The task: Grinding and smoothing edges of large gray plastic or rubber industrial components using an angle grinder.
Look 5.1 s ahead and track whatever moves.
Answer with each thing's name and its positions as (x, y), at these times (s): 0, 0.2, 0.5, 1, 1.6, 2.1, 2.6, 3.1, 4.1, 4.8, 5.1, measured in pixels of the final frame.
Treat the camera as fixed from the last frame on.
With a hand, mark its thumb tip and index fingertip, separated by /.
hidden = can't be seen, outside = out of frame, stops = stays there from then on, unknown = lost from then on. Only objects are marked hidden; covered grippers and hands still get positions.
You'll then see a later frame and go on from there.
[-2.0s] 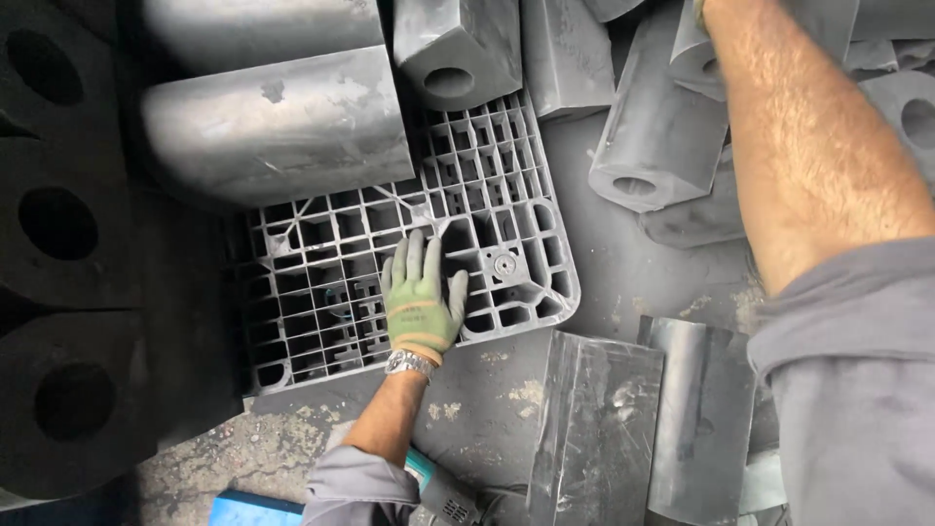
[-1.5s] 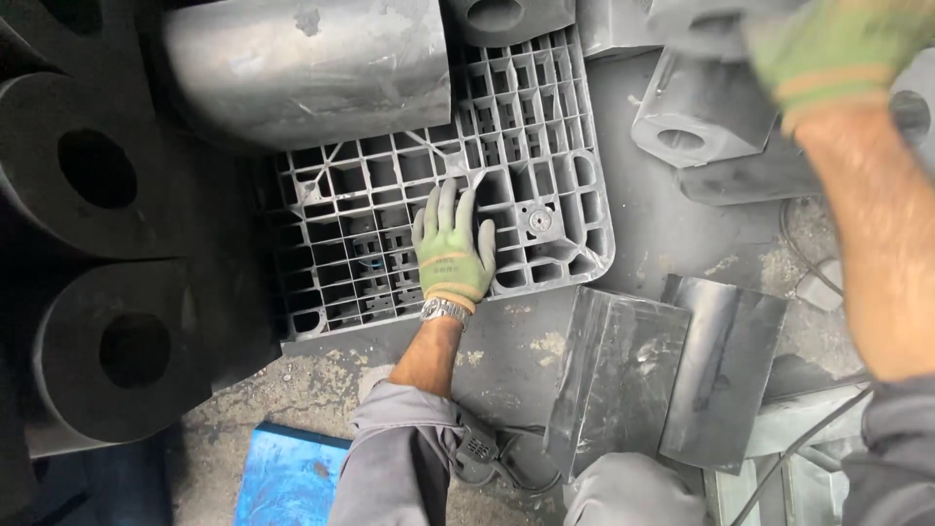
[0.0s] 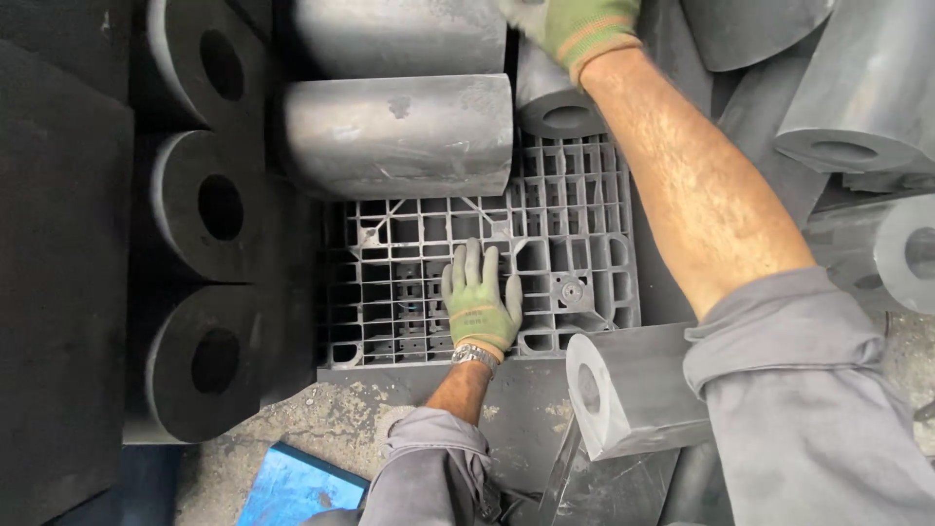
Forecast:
long gray D-shaped rubber fender: hidden hidden (579, 1) (581, 12) (627, 173) (628, 286) (534, 329) (525, 316) stops
large gray rounded rubber fender: (397, 136) (397, 136) (397, 136) (397, 136) (397, 136) (397, 136) (397, 136) (397, 136) (397, 136) (399, 158) (401, 145)
left hand: (512, 277)/(488, 246) (514, 280)/(492, 249) (507, 280)/(482, 247) (506, 278)/(474, 248) (505, 279)/(479, 255) (477, 277)/(468, 262) (446, 320)/(448, 308) (451, 325)/(457, 311) (433, 308)/(421, 272) outside outside

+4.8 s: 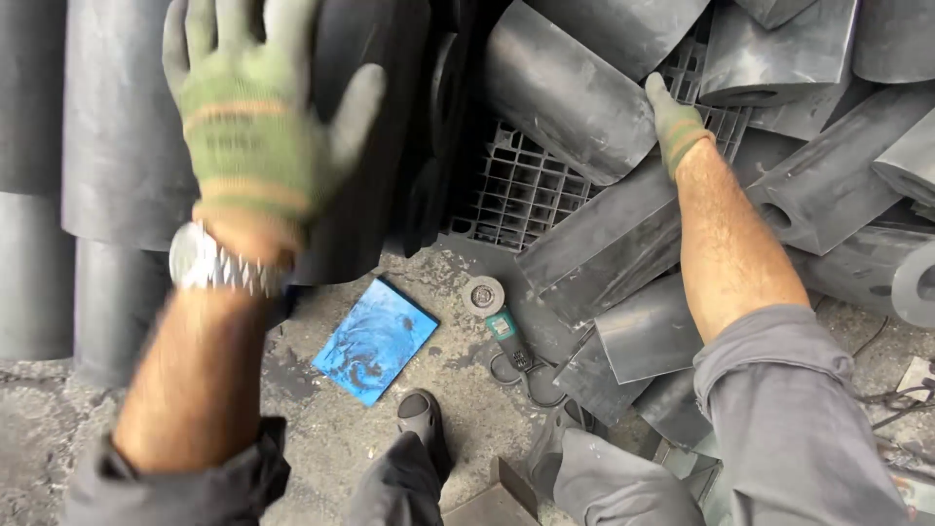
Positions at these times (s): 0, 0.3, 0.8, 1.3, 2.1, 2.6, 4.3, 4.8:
large gray rounded rubber fender: (570, 95) (571, 101) (560, 76) (558, 50) (606, 267) outside outside outside
large gray rounded rubber fender: (621, 29) (621, 29) (621, 29) (621, 29) (621, 29) (621, 29) (621, 29) outside
left hand: (382, 98)/(341, 5) (374, 66)/outside (373, 58)/outside (363, 43)/outside (100, 132)/(173, 148) outside outside unknown
right hand: (649, 74)/(659, 108) (626, 98)/(652, 124) (502, 53)/outside (473, 56)/(519, 28) (823, 405)/outside outside (631, 81)/(640, 102) outside/(668, 22)

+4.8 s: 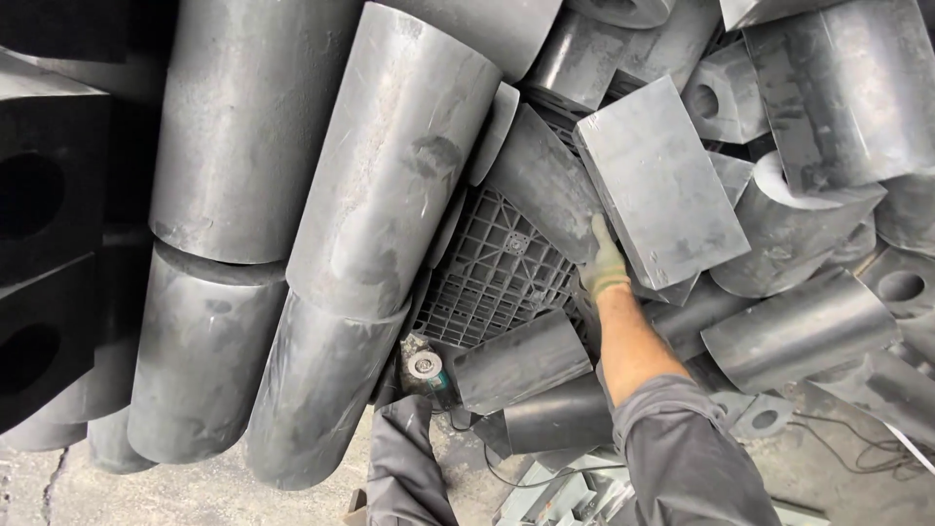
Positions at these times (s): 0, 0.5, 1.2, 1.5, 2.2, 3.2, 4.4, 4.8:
large gray rounded rubber fender: (548, 183) (520, 272) outside outside outside outside hidden hidden
right hand: (598, 214)/(588, 210) (544, 290)/(552, 301) outside outside outside (328, 389)/(317, 368) outside outside

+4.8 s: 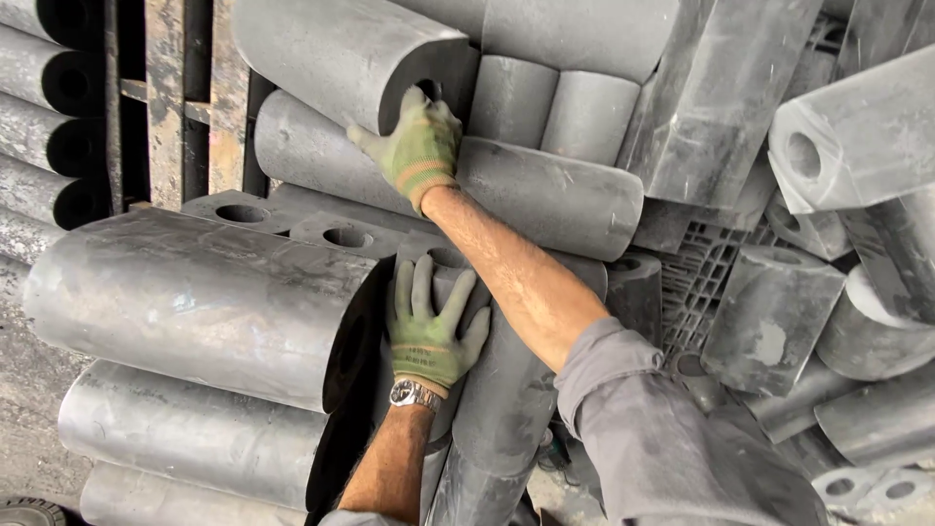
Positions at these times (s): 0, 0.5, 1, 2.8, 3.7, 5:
gray rounded hollow rubber fender: (351, 58) (351, 64) (358, 53) (429, 107) (429, 107) hidden
gray flat-sided hollow rubber fender: (723, 99) (723, 99) (723, 99) (707, 122) (713, 257) (690, 308)
right hand: (347, 134)/(404, 111) (346, 128)/(402, 110) (407, 88)/(442, 65) (701, 45)/(725, 38) (706, 309)/(729, 299) (676, 369)/(689, 366)

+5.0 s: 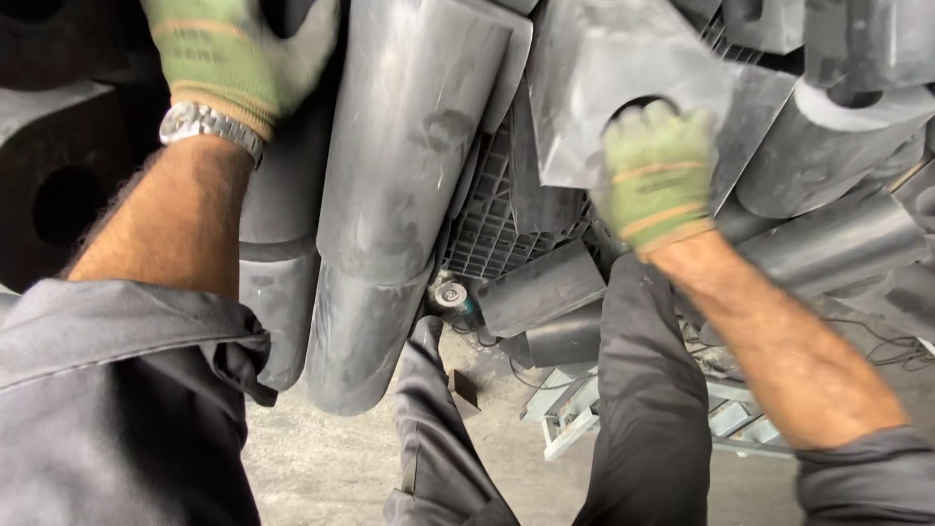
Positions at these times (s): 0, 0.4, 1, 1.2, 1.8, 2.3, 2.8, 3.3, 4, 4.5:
gray flat-sided hollow rubber fender: (625, 95) (562, 280) (484, 269) (479, 276) (486, 290) stops
gray flat-backed rubber fender: hidden hidden hidden hidden outside outside (639, 304) (589, 241) stops
right hand: (597, 167)/(614, 158) (544, 338)/(589, 336) (467, 313)/(475, 299) (458, 335)/(469, 318) outside/(670, 18) (725, 26)/(712, 11) (585, 356)/(561, 350) (528, 306)/(528, 329) outside (668, 68)/(650, 93)

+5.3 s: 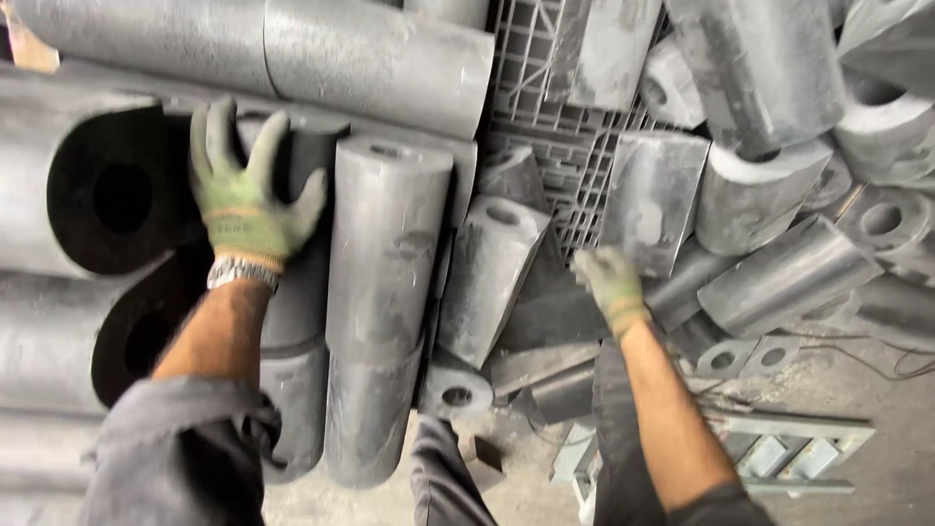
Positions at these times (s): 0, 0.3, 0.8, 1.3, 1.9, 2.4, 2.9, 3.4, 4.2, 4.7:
gray flat-backed hollow rubber fender: hidden outside outside outside (605, 318) (554, 326) (553, 333) stops
wide gray curved rubber fender: (757, 73) (757, 73) (757, 73) (757, 73) hidden hidden (762, 90) (746, 113) (636, 252) (624, 254)
left hand: (314, 180)/(283, 125) (311, 183)/(276, 128) (316, 178)/(282, 128) (314, 195)/(281, 151) (308, 200)/(286, 142) (290, 191)/(269, 142) (300, 194)/(274, 150) (298, 198)/(274, 152) (291, 193)/(272, 146) (318, 187)/(282, 143)
right hand: (579, 252)/(582, 261) outside outside outside (579, 394)/(573, 382) (536, 399)/(530, 400) (784, 150)/(781, 156) (778, 130)/(762, 129) (658, 313)/(675, 323) (628, 160)/(645, 154)

